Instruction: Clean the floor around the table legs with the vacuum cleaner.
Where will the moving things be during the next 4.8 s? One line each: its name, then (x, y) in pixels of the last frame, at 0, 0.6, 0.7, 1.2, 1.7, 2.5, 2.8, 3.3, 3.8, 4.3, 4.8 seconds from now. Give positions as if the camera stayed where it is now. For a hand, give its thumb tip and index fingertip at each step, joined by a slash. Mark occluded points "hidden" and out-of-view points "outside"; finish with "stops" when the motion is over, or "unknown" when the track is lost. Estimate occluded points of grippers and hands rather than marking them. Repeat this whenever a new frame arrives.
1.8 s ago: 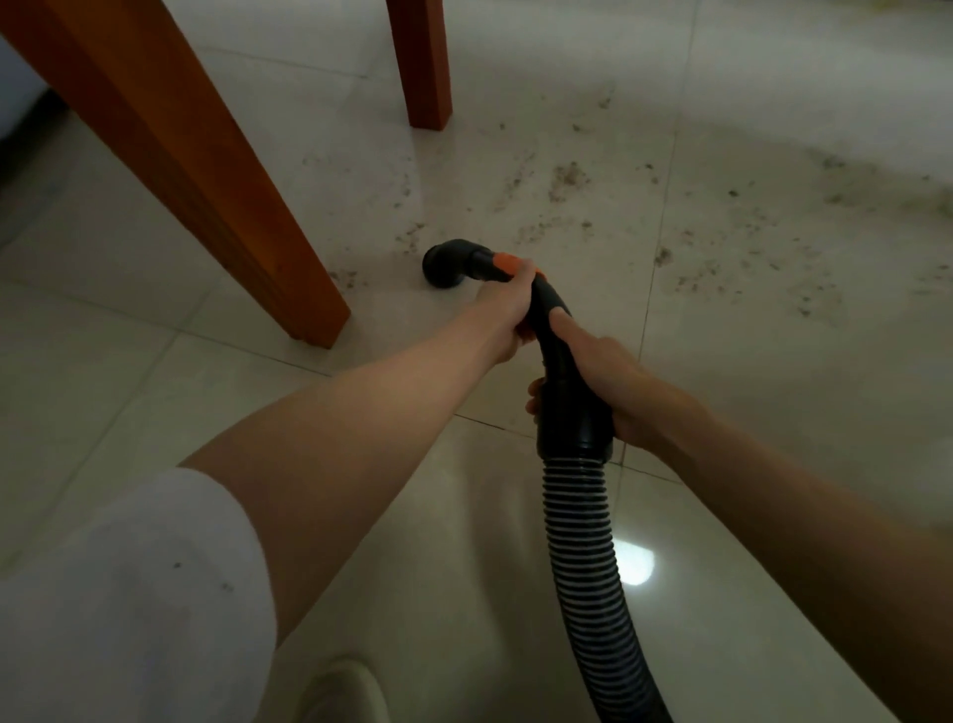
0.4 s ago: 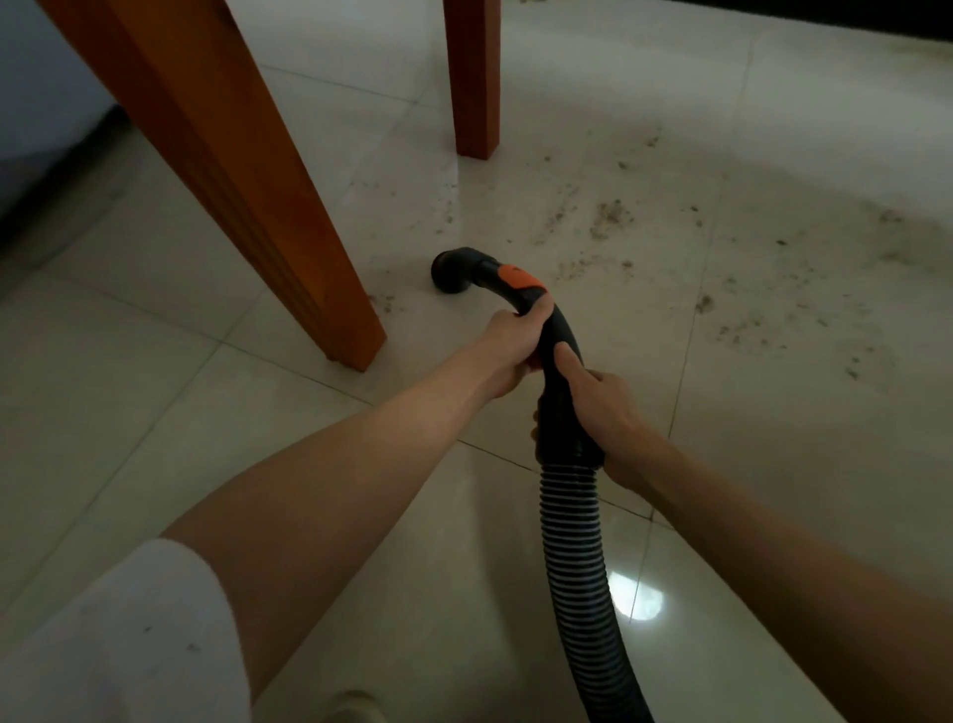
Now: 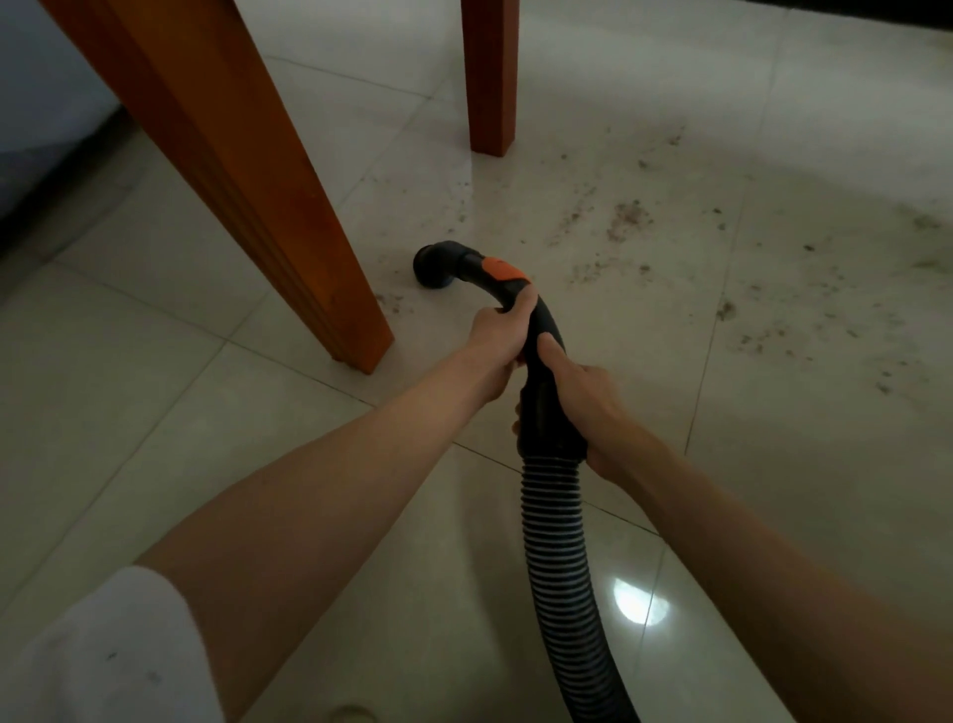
black and orange vacuum wand with hose: (539, 325) (542, 346) (535, 347) (534, 348) (497, 332) (501, 329) (469, 311) (441, 306) (413, 289) (422, 277) (434, 296)
left hand: (532, 292)/(524, 321) (529, 312)/(520, 336) (524, 311)/(516, 336) (518, 314)/(510, 338) (483, 302)/(484, 326) (478, 293)/(483, 318) (443, 274)/(455, 300) (421, 257)/(426, 284) (402, 241)/(418, 274) (410, 221)/(411, 254) (432, 252)/(438, 282)
right hand: (531, 340)/(518, 389) (536, 362)/(526, 411) (528, 362)/(519, 410) (529, 360)/(525, 413) (489, 345)/(486, 394) (490, 333)/(489, 384) (457, 316)/(471, 360) (429, 318)/(443, 351) (392, 295)/(391, 337) (410, 274)/(402, 319) (429, 298)/(409, 335)

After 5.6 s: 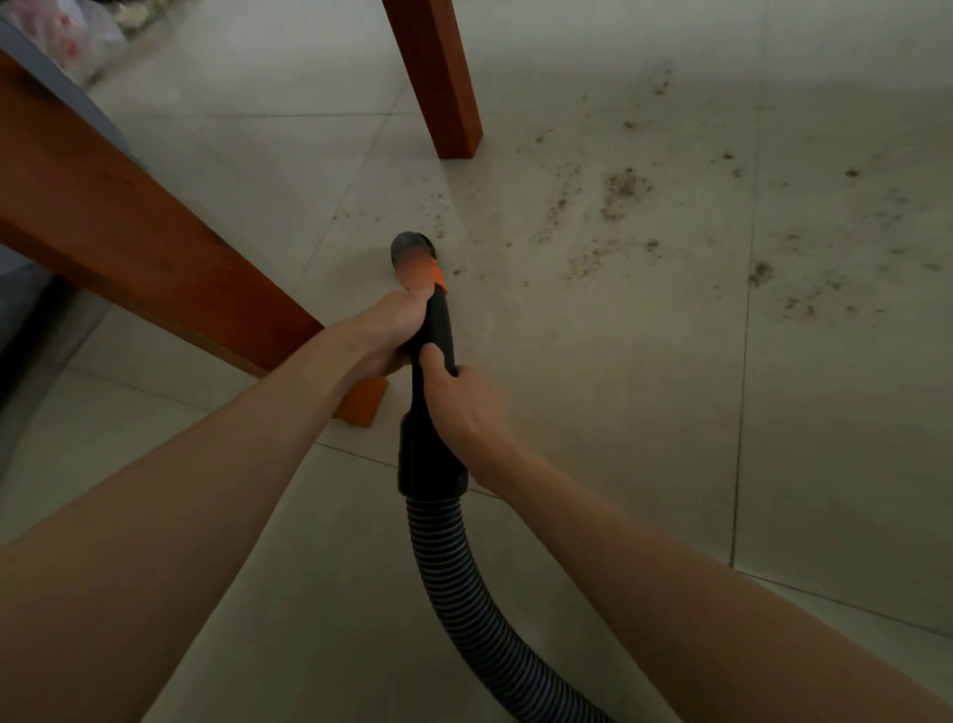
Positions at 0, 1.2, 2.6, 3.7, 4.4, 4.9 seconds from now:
black and orange vacuum wand with hose: (435, 337) (497, 359) (547, 350) (591, 356) (623, 398) (620, 501)
left hand: (429, 278)/(442, 312) (492, 297)/(507, 341) (541, 287)/(561, 337) (594, 289)/(608, 350) (642, 331)/(646, 389) (652, 395)/(654, 449)
right hand: (421, 345)/(417, 396) (472, 374)/(458, 414) (531, 362)/(516, 411) (572, 360)/(543, 412) (607, 402)/(576, 461) (602, 510)/(560, 568)

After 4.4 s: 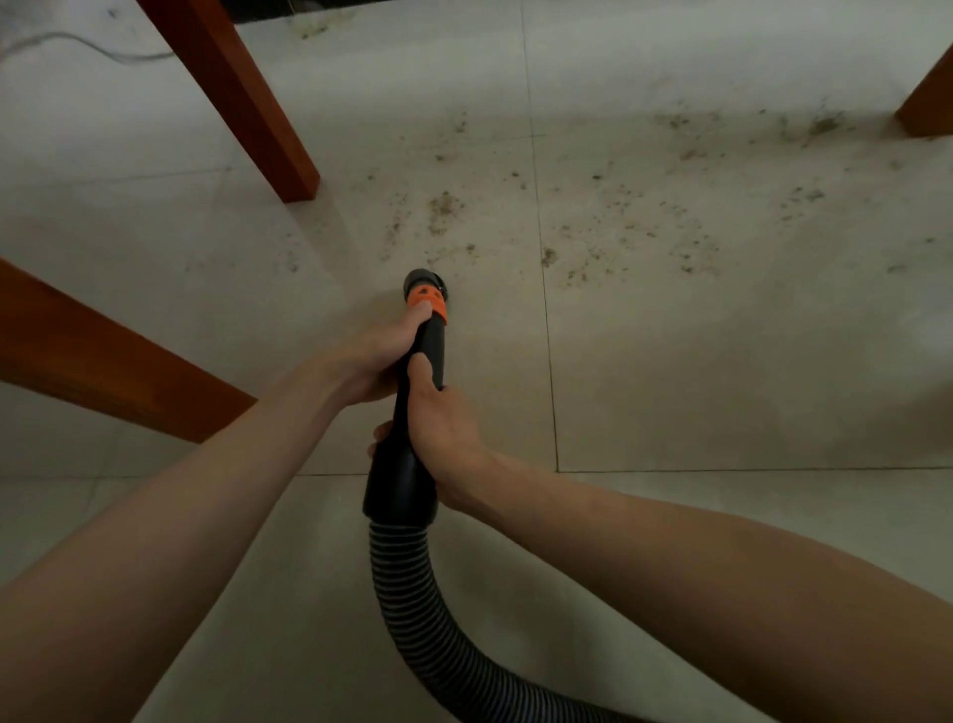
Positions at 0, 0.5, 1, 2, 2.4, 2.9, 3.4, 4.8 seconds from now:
black and orange vacuum wand with hose: (426, 353) (433, 423) (420, 386) (428, 341) (450, 336) (469, 327) (503, 319) (526, 327)
left hand: (436, 305)/(446, 345) (448, 348)/(456, 385) (421, 308)/(438, 355) (424, 277)/(445, 327) (459, 285)/(465, 335) (465, 279)/(488, 330) (490, 267)/(502, 311) (519, 274)/(532, 316)
right hand: (409, 355)/(394, 402) (413, 428)/(391, 476) (400, 380)/(387, 435) (408, 341)/(394, 388) (432, 332)/(416, 381) (459, 328)/(442, 366) (499, 317)/(488, 364) (520, 322)/(500, 363)

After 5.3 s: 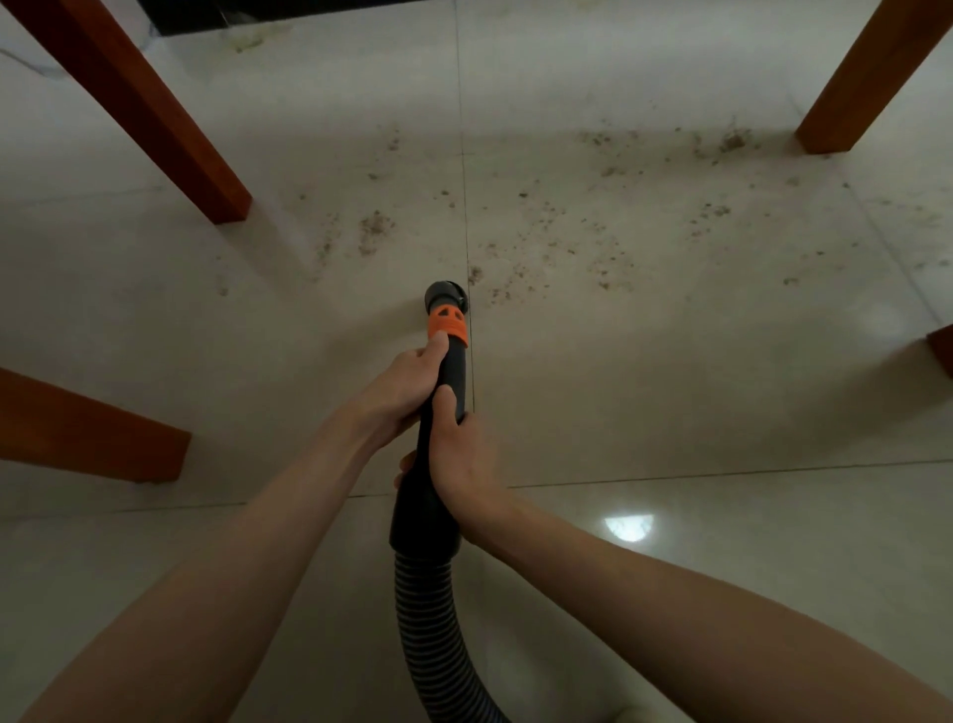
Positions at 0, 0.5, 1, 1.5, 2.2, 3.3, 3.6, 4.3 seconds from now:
black and orange vacuum wand with hose: (447, 388) (464, 364) (459, 327) (455, 346) (488, 405) (516, 351) (511, 393) (543, 381)
left hand: (444, 330)/(458, 366) (462, 309)/(473, 339) (453, 277)/(462, 309) (451, 298)/(462, 330) (492, 324)/(504, 360) (524, 281)/(533, 321) (521, 319)/(532, 346) (549, 305)/(554, 331)
right hand: (437, 388)/(411, 434) (454, 363)/(430, 407) (448, 324)/(427, 369) (447, 345)/(424, 386) (482, 406)/(459, 450) (510, 352)/(490, 393) (504, 400)/(480, 431) (539, 384)/(510, 418)

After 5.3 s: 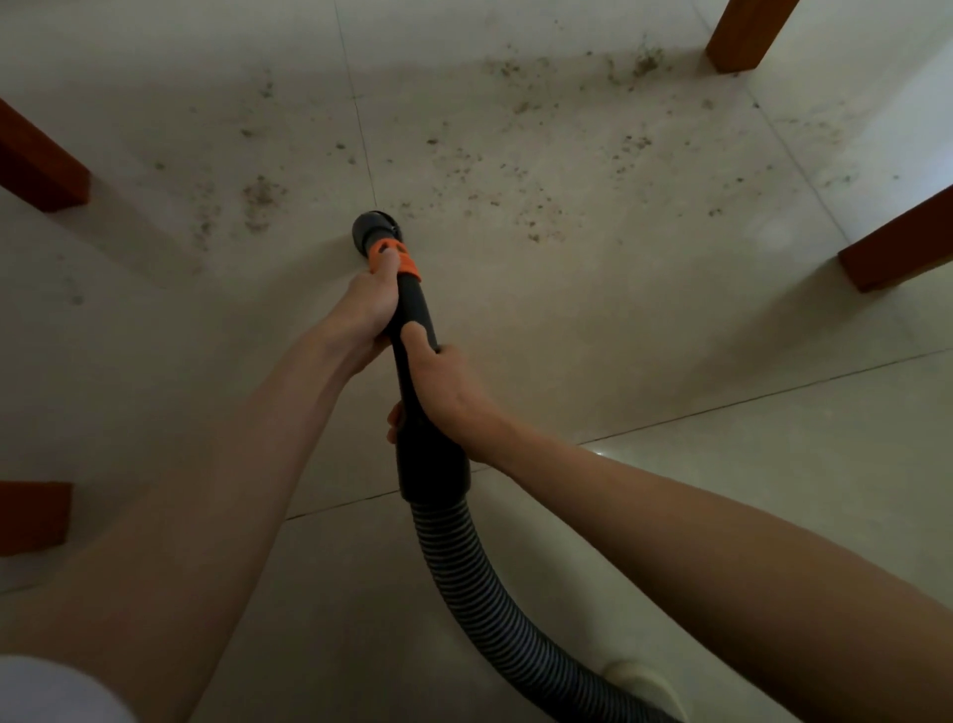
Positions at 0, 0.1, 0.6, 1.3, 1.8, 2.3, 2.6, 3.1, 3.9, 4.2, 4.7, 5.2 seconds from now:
black and orange vacuum wand with hose: (414, 323) (420, 328) (520, 355) (612, 330) (605, 295) (603, 285) (628, 320) (652, 311) (628, 279) (666, 314) (713, 329) (673, 274)
left hand: (392, 248)/(409, 282) (400, 248)/(421, 283) (501, 274)/(520, 317) (584, 247)/(612, 290) (584, 219)/(590, 260) (581, 206)/(594, 257) (606, 239)/(609, 285) (636, 231)/(649, 278) (615, 200)/(614, 248) (654, 234)/(652, 278) (707, 248)/(715, 292) (668, 198)/(670, 242)
right hand: (399, 330)/(397, 386) (405, 329)/(401, 392) (511, 358)/(504, 427) (616, 328)/(606, 393) (613, 292)/(604, 351) (612, 281)/(603, 334) (645, 318)/(633, 370) (666, 309)/(647, 361) (639, 273)/(627, 326) (688, 312)/(666, 365) (731, 322)/(706, 376) (689, 269)/(669, 323)

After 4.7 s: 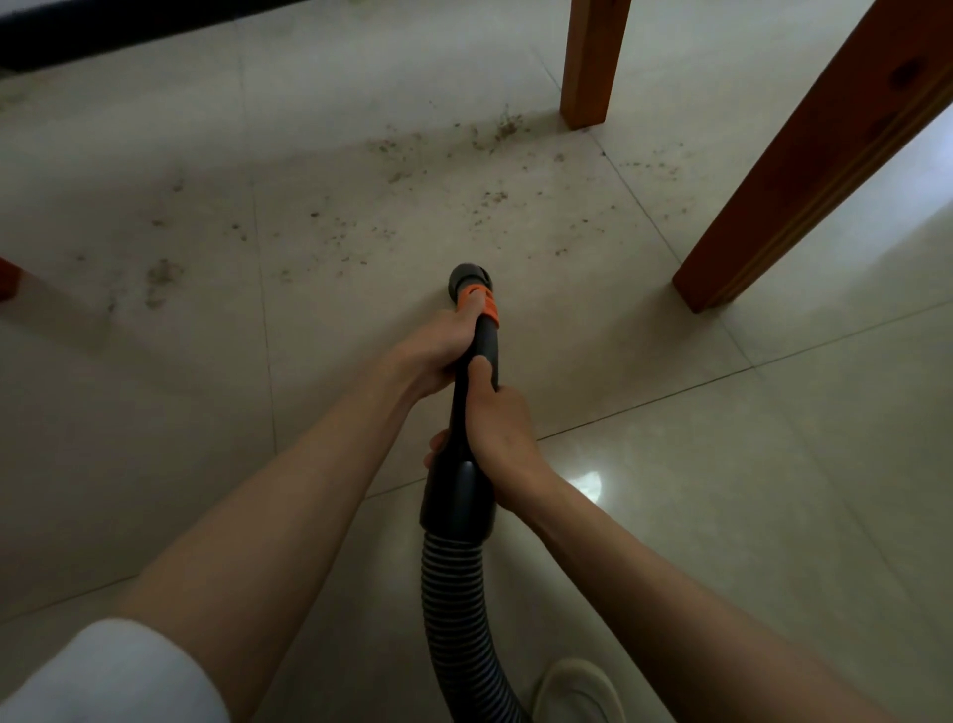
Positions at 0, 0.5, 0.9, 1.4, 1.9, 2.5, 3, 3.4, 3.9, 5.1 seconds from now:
black and orange vacuum wand with hose: (476, 364) (454, 317) (441, 353) (444, 470) (489, 462) (584, 456) (572, 415) (594, 361) (603, 346) (625, 303)
left hand: (482, 292)/(495, 329) (456, 251)/(468, 288) (454, 283)/(463, 314) (479, 371)/(482, 415) (533, 359)/(525, 405) (637, 372)/(614, 408) (609, 349)/(599, 413) (632, 321)/(626, 368) (623, 329)/(619, 377) (640, 317)/(627, 359)
right hand: (466, 358)/(446, 408) (445, 314)/(431, 362) (431, 358)/(414, 394) (470, 348)/(450, 372) (517, 349)/(506, 360) (635, 339)/(613, 349) (595, 298)/(579, 323) (588, 289)/(595, 313) (585, 285)/(593, 318) (623, 244)/(611, 280)

